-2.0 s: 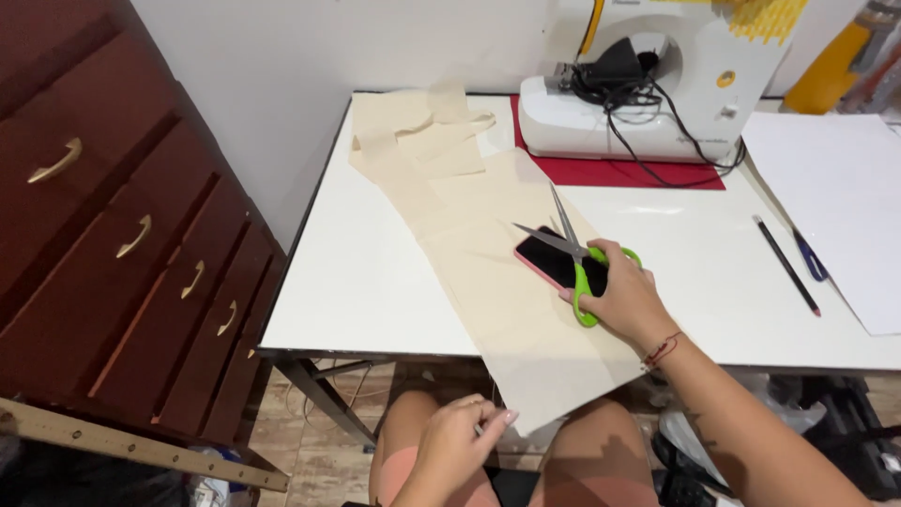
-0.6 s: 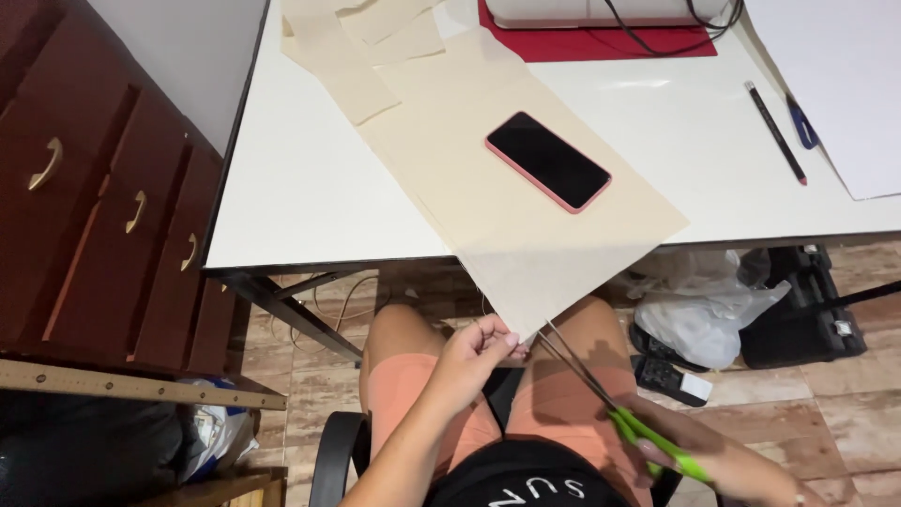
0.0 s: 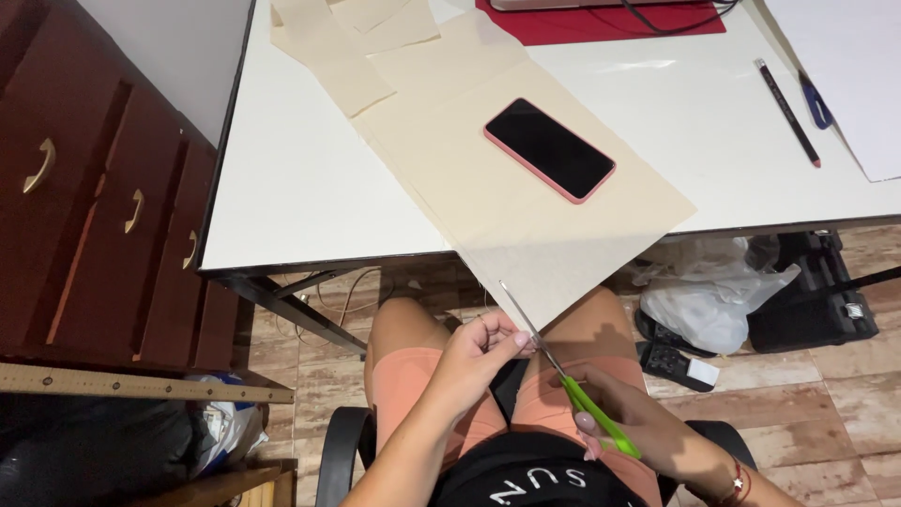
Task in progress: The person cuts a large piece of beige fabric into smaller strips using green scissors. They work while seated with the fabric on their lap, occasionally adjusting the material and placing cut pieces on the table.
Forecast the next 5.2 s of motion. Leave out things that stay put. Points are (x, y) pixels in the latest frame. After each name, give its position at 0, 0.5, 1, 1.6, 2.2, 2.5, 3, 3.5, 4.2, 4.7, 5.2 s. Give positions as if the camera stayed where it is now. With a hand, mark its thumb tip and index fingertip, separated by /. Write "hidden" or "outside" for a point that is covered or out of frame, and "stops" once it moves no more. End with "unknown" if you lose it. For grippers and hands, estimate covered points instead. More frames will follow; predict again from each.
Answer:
green-handled scissors: (563, 377) (558, 374) (563, 379) (541, 351) (538, 346) (533, 338) (522, 315) (522, 312) (499, 272) stops
left hand: (525, 334)/(527, 337) (523, 337)/(528, 340) (526, 337)/(527, 342) (524, 338)/(523, 344) (526, 341)/(524, 353) (526, 342)/(520, 353) (530, 342)/(526, 353) (534, 345)/(537, 351) (531, 352)/(528, 358) (534, 357)/(528, 361) (523, 356)/(528, 358)
right hand: (570, 418)/(545, 386) (565, 411)/(540, 383) (570, 424)/(549, 391) (542, 383)/(527, 356) (542, 378)/(523, 353) (535, 369)/(518, 353) (523, 343)/(506, 341) (520, 346)/(503, 339) (500, 294)/(523, 320) (494, 303)/(530, 337) (499, 300)/(518, 333)

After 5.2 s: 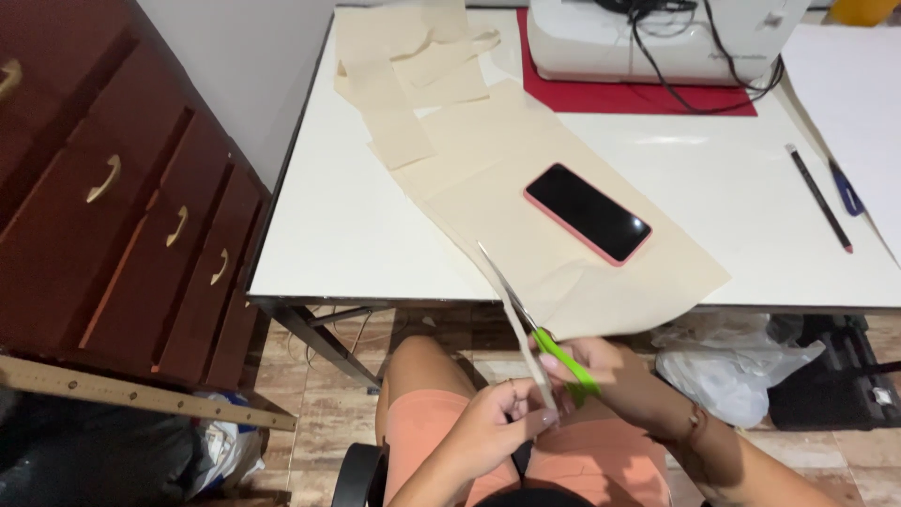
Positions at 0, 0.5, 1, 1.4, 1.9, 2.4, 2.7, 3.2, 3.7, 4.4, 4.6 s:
green-handled scissors: (536, 331) (660, 268) (607, 210) (673, 242) (588, 200) (604, 215) (649, 350) (628, 435) (586, 393) (579, 390) (579, 389)
large beige fabric sheet: (552, 223) (549, 230) (557, 240) (586, 259) (585, 247) stops
phone in pink case: (587, 214) (587, 214) (587, 214) (640, 247) (557, 205) (562, 209) (566, 218) stops
thin beige fabric strip: (534, 366) (484, 316) (501, 331) hidden hidden hidden hidden (551, 371) (552, 367) (546, 361) (545, 360)
left hand: (553, 415)/(558, 417) (493, 326)/(506, 306) (573, 359)/(573, 364) (563, 377)/(545, 356) (542, 334)/(541, 342) (528, 344)/(500, 326) (546, 352)/(538, 363) (552, 366)/(550, 371) (553, 368)/(547, 374) (553, 374)/(548, 380) (551, 377)/(545, 381)
right hand: (535, 356)/(550, 391) (638, 318)/(631, 259) (584, 250)/(613, 207) (649, 290)/(672, 234) (558, 243)/(594, 188) (577, 258)/(608, 197) (679, 378)/(630, 363) (645, 463)/(604, 448) (592, 419)/(562, 410) (580, 426)/(552, 395) (581, 427)/(553, 398)

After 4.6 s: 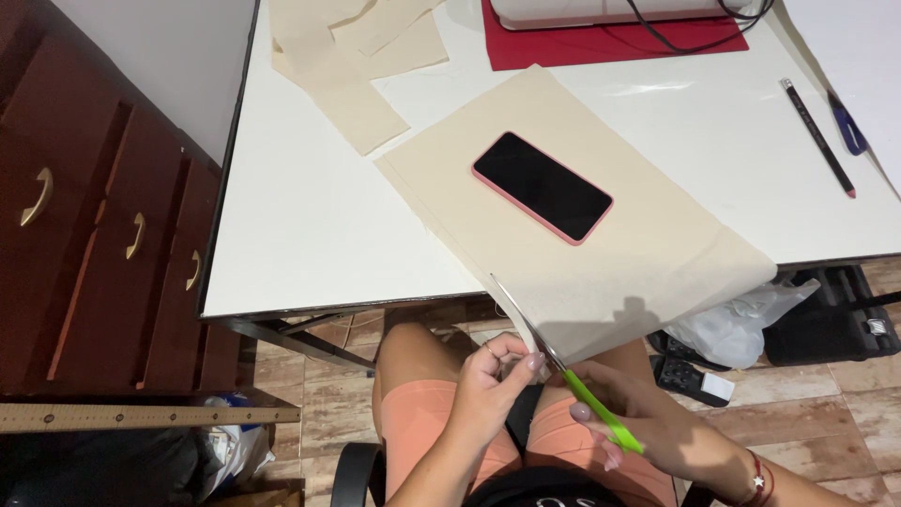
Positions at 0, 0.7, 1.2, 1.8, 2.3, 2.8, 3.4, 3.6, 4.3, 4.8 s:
green-handled scissors: (566, 372) (538, 336) (534, 335) (509, 302) (509, 303) (486, 263) stops
thin beige fabric strip: (529, 342) (522, 338) (517, 340) (508, 331) (509, 343) (506, 328) (503, 327) (500, 322) (459, 264) (463, 265)
left hand: (538, 359)/(532, 364) (533, 355)/(528, 359) (530, 358)/(529, 358) (525, 359)/(512, 373) (520, 365)/(502, 378) (526, 362)/(518, 364) (521, 363)/(509, 371) (519, 361)/(514, 365) (441, 213)/(444, 232) (444, 215)/(444, 227)
right hand: (570, 414)/(541, 381) (539, 367)/(522, 361) (531, 368)/(514, 362) (505, 329)/(489, 327) (506, 332)/(493, 319) (483, 279)/(501, 310) (480, 286)/(491, 302) (481, 288)/(487, 303) (484, 292)/(474, 292) (483, 287)/(473, 293)

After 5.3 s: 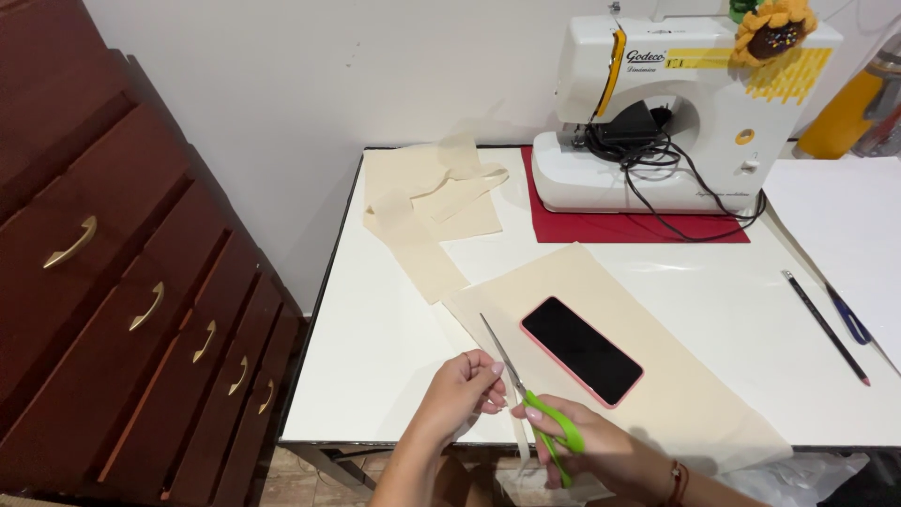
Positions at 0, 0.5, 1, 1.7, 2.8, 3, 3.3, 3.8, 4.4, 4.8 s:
green-handled scissors: (527, 394) (585, 447) (602, 342) (641, 369) (644, 463) outside outside (591, 486) (581, 477) (580, 476)
large beige fabric sheet: (605, 370) (606, 372) (616, 382) (657, 409) (631, 400) stops
phone in pink case: (581, 352) (581, 352) (580, 345) (617, 375) (570, 340) stops
thin beige fabric strip: (514, 411) (508, 409) (513, 427) (570, 461) (559, 483) (555, 475) (555, 471) (557, 468) stops
left hand: (501, 365)/(501, 376) (493, 364)/(498, 377) (511, 381)/(519, 380) (565, 443)/(573, 434) (538, 454)/(535, 461) (540, 449)/(540, 455) (542, 453)/(539, 459) stops
right hand: (525, 409)/(506, 414) (600, 442)/(573, 454) (583, 385)/(605, 331) (632, 423)/(641, 357) (684, 492)/(631, 472) outside outside outside outside/(571, 486) outside/(565, 498)

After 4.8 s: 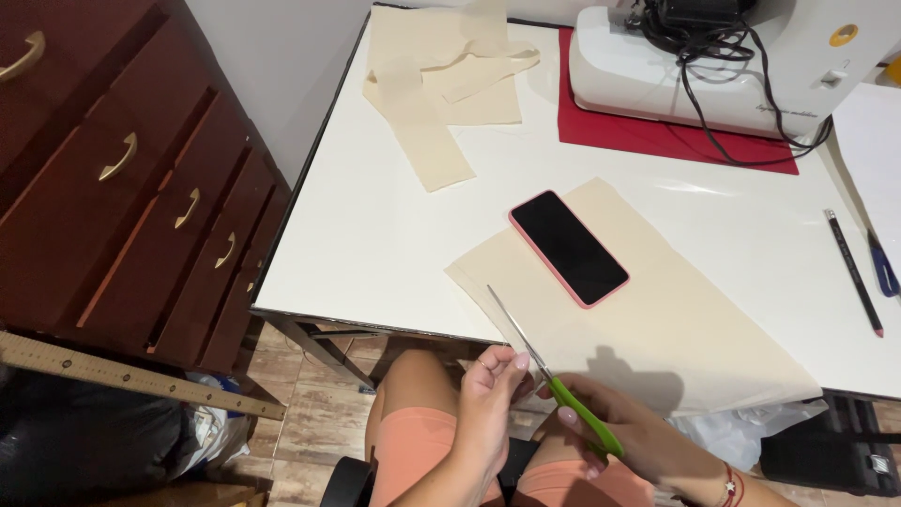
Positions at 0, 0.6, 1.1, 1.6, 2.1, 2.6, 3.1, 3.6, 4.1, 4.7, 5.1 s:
green-handled scissors: (552, 379) (536, 351) (522, 335) (517, 329) (497, 296) (492, 295) (627, 232) (644, 244) (690, 235) (706, 248) (706, 248)
large beige fabric sheet: (622, 313) (615, 310) (611, 308) (615, 309) (615, 312) (617, 310) (617, 320) (662, 316) (687, 280) (706, 293) (706, 293)
phone in pink case: (569, 248) (569, 248) (569, 248) (569, 248) (569, 248) (569, 248) (569, 248) (562, 239) (562, 235) (571, 229) (571, 229)
bunch of beige fabric scraps: (421, 107) (421, 107) (421, 107) (421, 107) (421, 107) (421, 107) (421, 107) (421, 107) (421, 107) (434, 75) (657, 265)
thin beige fabric strip: (527, 365) (512, 340) (507, 337) (506, 337) (497, 327) (495, 329) (428, 339) (449, 300) (451, 38) hidden hidden
left hand: (523, 358)/(518, 362) (522, 357)/(523, 361) (519, 358)/(517, 368) (515, 358)/(516, 367) (513, 358)/(511, 365) (510, 359)/(508, 365) (436, 356)/(438, 360) (406, 285)/(413, 294) (422, 5)/outside (426, 51)/(429, 43) (716, 254)/(710, 258)
right hand: (555, 414)/(532, 397) (535, 377)/(537, 391) (522, 362)/(529, 377) (513, 356)/(519, 370) (495, 310)/(510, 341) (489, 317)/(510, 340) (627, 278)/(627, 233) (660, 273)/(658, 239) (711, 267)/(701, 222) (713, 261)/(733, 210) (675, 255)/(712, 186)

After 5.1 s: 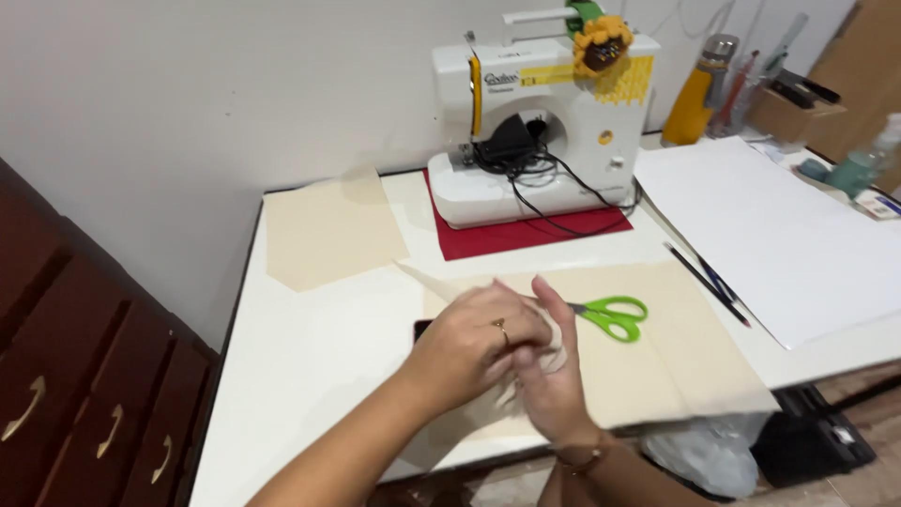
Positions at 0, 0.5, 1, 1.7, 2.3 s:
bunch of beige fabric scraps: (528, 352) (640, 454) (595, 430) (708, 437) (795, 476)
left hand: (544, 340)/(544, 343) outside/(621, 498) (612, 423)/(608, 419) (750, 443)/(760, 382) outside/(783, 495)
right hand: (521, 349)/(537, 283) (793, 422)/(693, 423) (627, 437)/(608, 434) (704, 443)/(725, 397) (882, 482)/(854, 472)

